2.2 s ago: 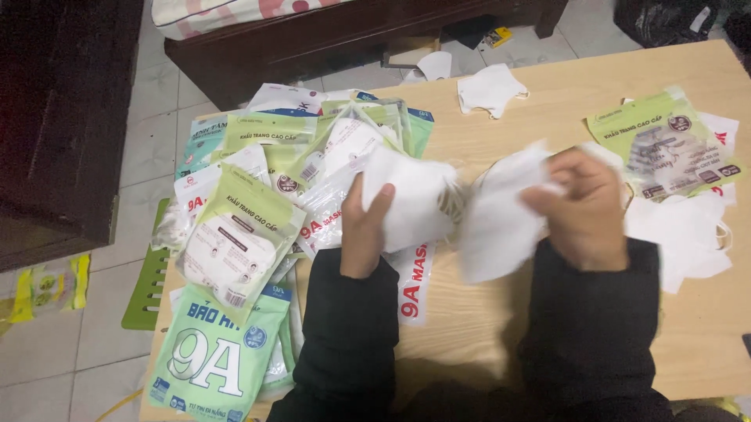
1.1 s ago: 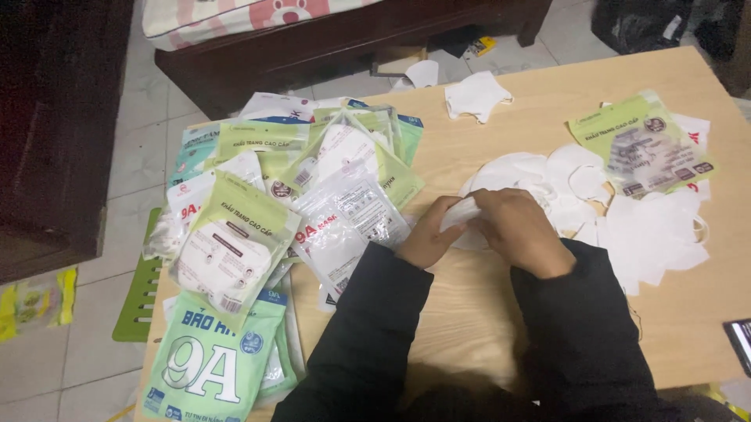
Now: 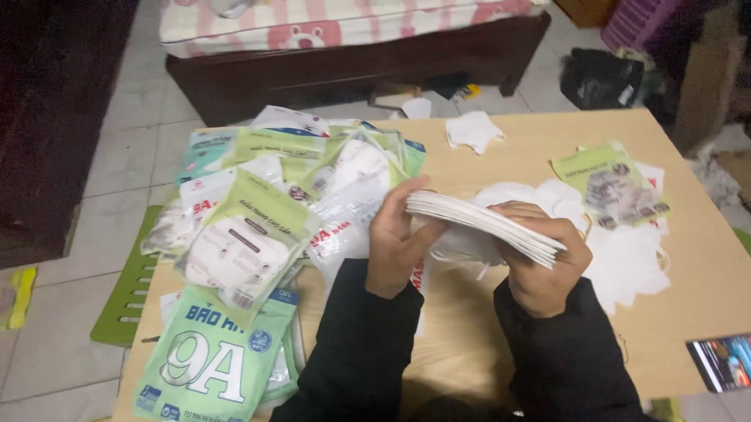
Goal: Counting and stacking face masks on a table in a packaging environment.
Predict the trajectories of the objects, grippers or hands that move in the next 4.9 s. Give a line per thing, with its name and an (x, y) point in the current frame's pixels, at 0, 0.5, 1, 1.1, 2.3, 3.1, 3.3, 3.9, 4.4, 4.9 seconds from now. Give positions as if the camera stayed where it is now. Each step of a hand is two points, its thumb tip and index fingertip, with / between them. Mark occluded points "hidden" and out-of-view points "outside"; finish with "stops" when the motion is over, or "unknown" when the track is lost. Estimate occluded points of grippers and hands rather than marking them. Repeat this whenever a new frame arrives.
stack of white face masks: (481, 227) (424, 191) (386, 244) (384, 246) (406, 257) (412, 259) stops
left hand: (438, 221)/(419, 178) (415, 204)/(365, 161) (372, 203)/(371, 211) (380, 208)/(374, 213) (403, 220)/(397, 216) (405, 225)/(401, 221) stops
right hand: (489, 234)/(514, 225) (458, 201)/(459, 190) (392, 281)/(398, 255) (399, 279)/(405, 257) (430, 223)/(411, 232) (427, 244)/(417, 235) (428, 245)/(424, 222) (408, 271)/(406, 249) (426, 254)/(416, 246) (433, 241)/(418, 252)

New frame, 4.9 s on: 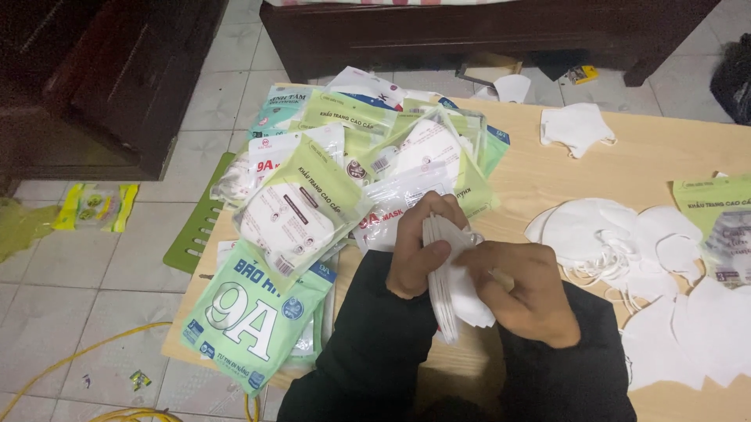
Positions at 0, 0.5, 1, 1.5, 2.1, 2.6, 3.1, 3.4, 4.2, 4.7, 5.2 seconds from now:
left hand: (451, 243)/(451, 230) (447, 240)/(451, 227) (441, 239)/(451, 225) (444, 239)/(451, 225) (445, 239)/(455, 222) (440, 238)/(451, 219) (447, 240)/(455, 223) (433, 240)/(454, 220) (438, 240)/(459, 218) (455, 232)/(457, 214) (451, 234)/(455, 214)
right hand: (480, 263)/(461, 269) (440, 291)/(449, 275) (459, 275)/(466, 271) (483, 274)/(452, 273) (456, 275)/(450, 272) (477, 266)/(453, 260) (438, 289)/(443, 273) (455, 277)/(445, 269) (459, 265)/(470, 267) (477, 268)/(456, 263) (456, 273)/(458, 264)

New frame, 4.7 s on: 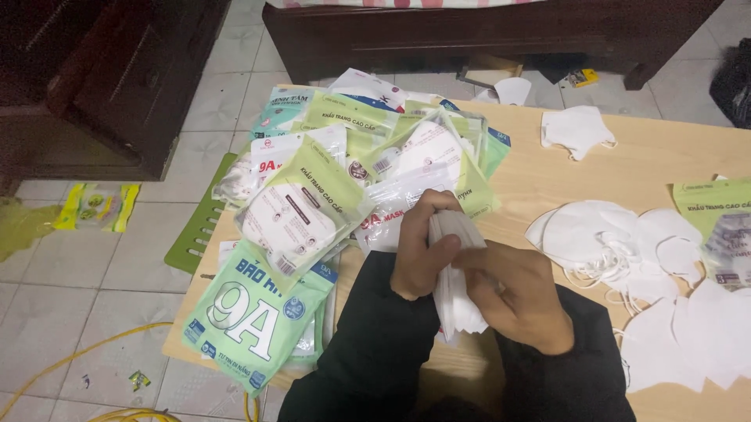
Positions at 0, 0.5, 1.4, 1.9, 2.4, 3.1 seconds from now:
left hand: (457, 234)/(459, 216) (453, 236)/(457, 217) (445, 255)/(432, 239) (437, 234)/(459, 218) (434, 231)/(437, 238) (437, 230)/(462, 217)
right hand: (478, 270)/(457, 265) (457, 275)/(459, 266) (439, 289)/(460, 275) (473, 270)/(458, 253) (433, 288)/(452, 274) (463, 276)/(479, 273)

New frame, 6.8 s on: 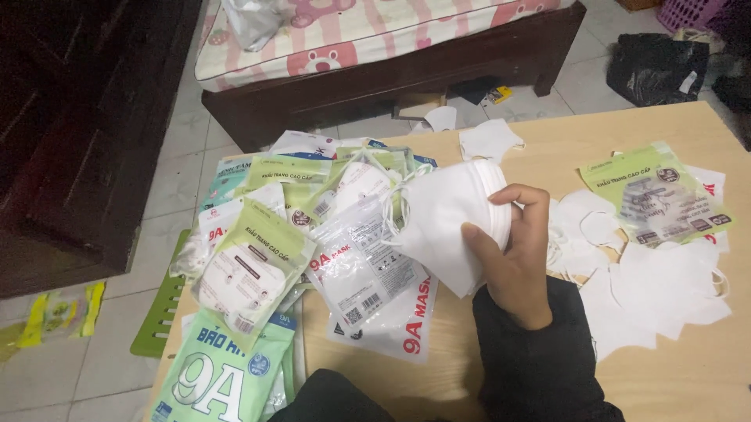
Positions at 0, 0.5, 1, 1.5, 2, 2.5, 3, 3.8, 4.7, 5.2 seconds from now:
stack of white face masks: (452, 223) (450, 223) (431, 224) (417, 238) (416, 238) (388, 264) (389, 283) (391, 297) stops
right hand: (468, 224)/(500, 201) (465, 226)/(495, 203) (441, 236)/(486, 184) (436, 238)/(442, 196) (429, 234)/(435, 204) (386, 278)/(381, 249) (400, 255)/(386, 239) (397, 290)/(400, 284) (415, 278)/(395, 285) (397, 296)/(396, 282)

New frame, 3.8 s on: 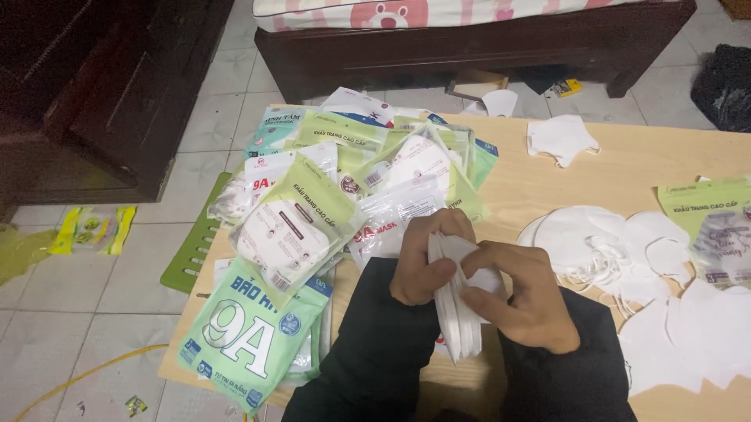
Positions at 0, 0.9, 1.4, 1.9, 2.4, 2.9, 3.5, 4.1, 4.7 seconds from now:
left hand: (455, 261)/(459, 254) (447, 263)/(456, 251) (448, 267)/(455, 255) (441, 269)/(452, 254) (446, 263)/(452, 249) (451, 245)/(454, 239) (448, 238)/(456, 231) (450, 249)/(457, 239) (441, 251)/(457, 238)
right hand: (464, 285)/(467, 279) (487, 277)/(462, 279) (462, 291)/(461, 276) (470, 276)/(481, 257) (465, 288)/(460, 282) (465, 267)/(461, 271) (485, 260)/(463, 259) (458, 278)/(461, 273) (476, 268)/(480, 248)

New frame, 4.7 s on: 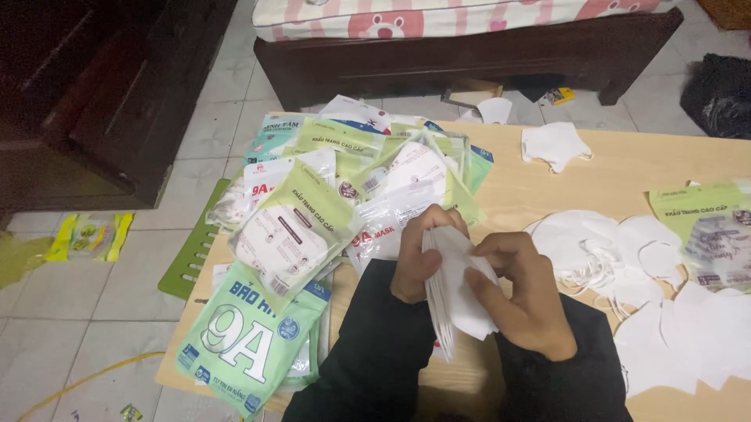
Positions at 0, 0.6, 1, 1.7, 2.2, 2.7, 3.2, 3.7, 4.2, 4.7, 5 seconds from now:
left hand: (438, 255)/(453, 242) (437, 254)/(457, 241) (436, 253)/(457, 241) (453, 256)/(458, 242) (442, 259)/(457, 242) (431, 256)/(458, 245) (429, 250)/(456, 242) (422, 246)/(451, 237) (431, 244)/(456, 243) stops
right hand: (472, 272)/(476, 252) (446, 292)/(456, 277) (460, 277)/(461, 274) (451, 294)/(456, 284) (466, 281)/(475, 268) (457, 294)/(453, 283) (449, 292)/(455, 277) (477, 286)/(444, 278) (439, 299)/(452, 289) (449, 286)/(465, 293) (455, 281)/(474, 294)

